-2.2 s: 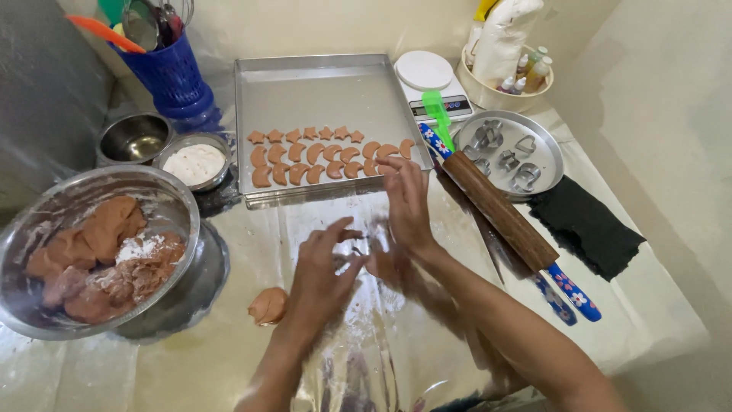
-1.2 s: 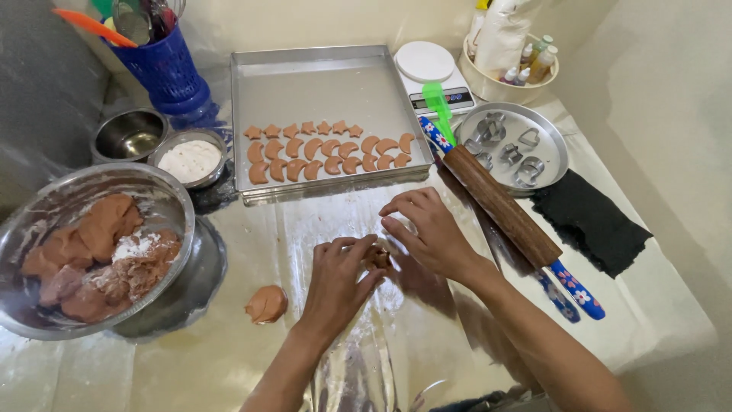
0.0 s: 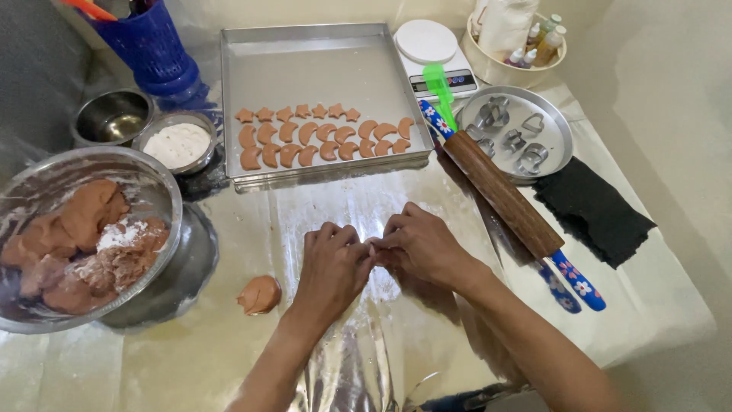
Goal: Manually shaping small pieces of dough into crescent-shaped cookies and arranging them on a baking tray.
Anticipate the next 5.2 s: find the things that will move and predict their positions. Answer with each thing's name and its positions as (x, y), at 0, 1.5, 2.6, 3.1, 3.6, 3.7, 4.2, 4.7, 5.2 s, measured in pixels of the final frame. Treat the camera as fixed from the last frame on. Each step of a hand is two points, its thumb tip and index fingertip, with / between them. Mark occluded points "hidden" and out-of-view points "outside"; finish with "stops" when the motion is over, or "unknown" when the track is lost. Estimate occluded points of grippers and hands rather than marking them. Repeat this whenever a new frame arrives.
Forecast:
star-shaped metal cookie cutter: (373, 250) (370, 253) (372, 259) (375, 261) (379, 264) (379, 264) (377, 249) (370, 246) (370, 247)
left hand: (373, 255)/(368, 259) (352, 273)/(370, 230) (375, 268)/(389, 249) (373, 271)/(392, 260) (367, 274)/(388, 260) (368, 268)/(387, 253) (374, 256)/(380, 239) (373, 257)/(370, 233) (372, 257)/(369, 238)
right hand: (379, 254)/(376, 249) (385, 254)/(380, 252) (371, 270)/(383, 257) (380, 287)/(383, 256) (379, 286)/(390, 261) (379, 284)/(390, 264) (385, 269)/(372, 227) (380, 264)/(368, 213) (373, 270)/(363, 220)

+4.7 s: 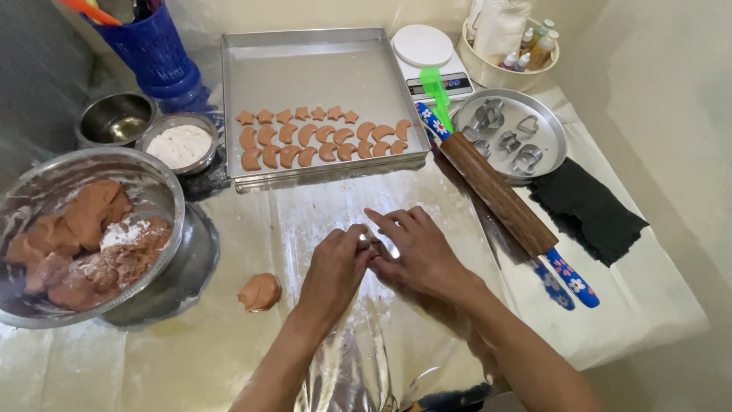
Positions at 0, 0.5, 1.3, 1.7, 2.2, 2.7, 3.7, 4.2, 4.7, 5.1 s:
right hand: (378, 262)/(366, 212) (372, 268)/(362, 219) (383, 220)/(379, 205) (390, 232)/(374, 223) (394, 238)/(374, 243) (389, 244)/(366, 240) (392, 233)/(384, 228) (403, 237)/(393, 233) (397, 242)/(389, 230) (394, 235)/(385, 225)

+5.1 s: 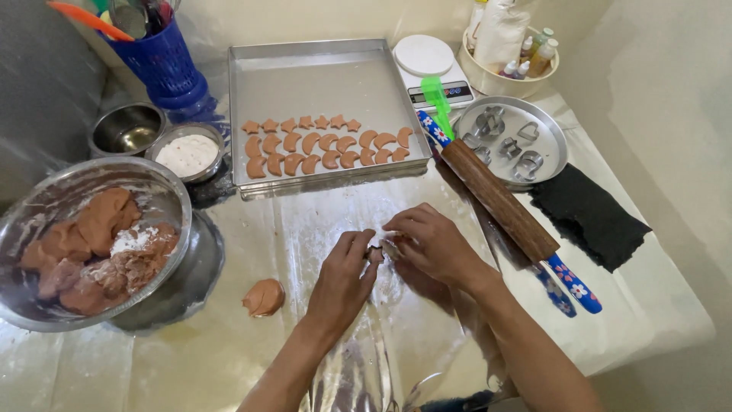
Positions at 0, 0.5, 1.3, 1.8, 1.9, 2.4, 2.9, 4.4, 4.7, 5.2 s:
star-shaped metal cookie cutter: (375, 251) (372, 248) (373, 245) (370, 248) (371, 249) (374, 247) (412, 206) (375, 244) (369, 253) (358, 265)
star-shaped dough cookie: (375, 255) (373, 252) (373, 246) (370, 249) (371, 250) (374, 249) (412, 207) hidden hidden hidden
left hand: (374, 262)/(376, 233) (371, 264)/(373, 228) (353, 240)/(373, 224) (362, 236)/(374, 233) (364, 238)/(374, 238) (364, 233)/(370, 233) (403, 239)/(407, 239) (348, 236)/(374, 230) (336, 232)/(376, 227) (336, 233)/(385, 230)
right hand: (396, 241)/(387, 231) (385, 260)/(371, 237) (381, 253)/(369, 226) (379, 255)/(366, 229) (380, 255)/(367, 230) (381, 259)/(371, 232) (415, 213)/(417, 185) (378, 255)/(373, 252) (376, 260)/(368, 258) (365, 269)/(361, 268)

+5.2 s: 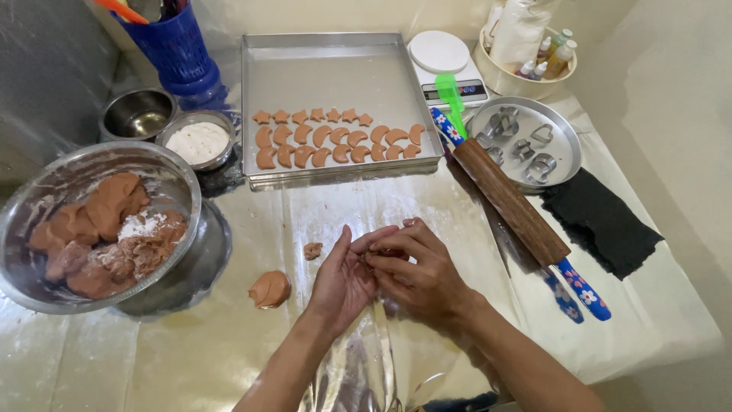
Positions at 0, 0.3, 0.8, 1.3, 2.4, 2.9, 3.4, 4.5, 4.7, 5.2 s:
star-shaped metal cookie cutter: (366, 259) (364, 260) (360, 261) (365, 261) (364, 263) (365, 263) (388, 245) hidden hidden hidden
star-shaped dough cookie: hidden hidden hidden hidden hidden hidden (367, 262) (358, 262) (352, 262) (353, 258)
left hand: (344, 227)/(392, 225) (344, 228)/(394, 228) (343, 230)/(392, 231) (341, 228)/(395, 230) (338, 227)/(395, 231) (342, 230)/(395, 234) (339, 225)/(387, 228) (295, 233)/(359, 201) stops
right hand: (373, 264)/(368, 263) (372, 262)/(367, 260) (370, 264)/(366, 264) (371, 264)/(367, 262) (368, 267)/(366, 268) (370, 263)/(364, 264) (386, 251)/(385, 232) (369, 271)/(363, 252) (364, 271)/(359, 255) (364, 255)/(361, 248)

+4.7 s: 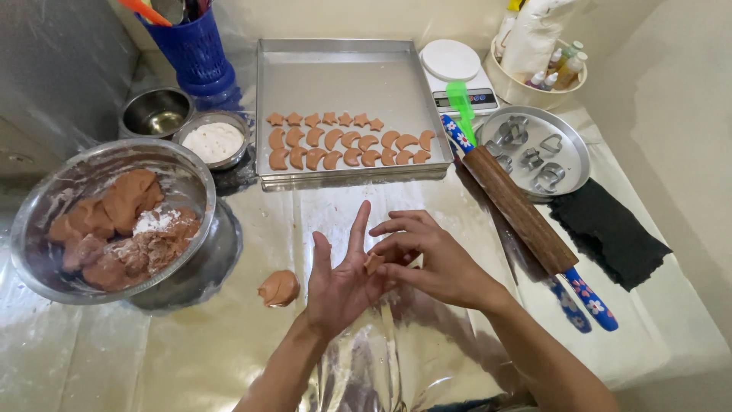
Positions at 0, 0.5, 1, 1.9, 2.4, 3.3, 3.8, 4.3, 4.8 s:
star-shaped dough cookie: (373, 263) (374, 259) (404, 133) (391, 127) stops
flattened lump of brown dough: (279, 287) (279, 287) (279, 287) (279, 287) (279, 287) hidden hidden (317, 239) (324, 247)
left hand: (309, 232)/(369, 202) (306, 232)/(373, 205) (374, 249)/(367, 241) (360, 254)/(353, 243) (349, 259)/(344, 243) (310, 240)/(336, 224) (294, 276)/(288, 275) (301, 225)/(305, 223) (325, 231)/(323, 218)
right hand: (375, 273)/(371, 258) (376, 258)/(373, 251) (402, 134)/(404, 125) (394, 120)/(390, 125) (407, 112)/(403, 108) (354, 240)/(341, 246) (327, 279)/(321, 271) (319, 256)/(320, 260) (335, 249)/(353, 268)

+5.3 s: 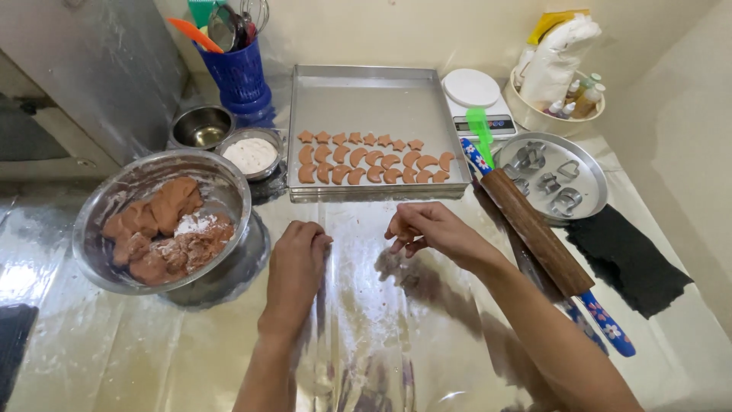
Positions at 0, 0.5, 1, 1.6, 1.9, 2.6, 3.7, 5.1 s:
small ball of brown dough: (399, 228) (398, 250) (400, 253) (402, 250) (413, 249) hidden (413, 274) hidden
left hand: (324, 234)/(323, 239) (401, 269)/(402, 232) (400, 263)/(399, 222) (411, 265)/(400, 216) (413, 266)/(410, 234) (397, 273)/(384, 206) (389, 308)/(372, 201) (461, 327)/(431, 215)
right hand: (396, 206)/(389, 234) (397, 248)/(382, 226) (404, 249)/(391, 255) (402, 240)/(389, 243) (409, 241)/(402, 245) (404, 260)/(374, 287) (453, 264)/(397, 205) (435, 211)/(394, 200)

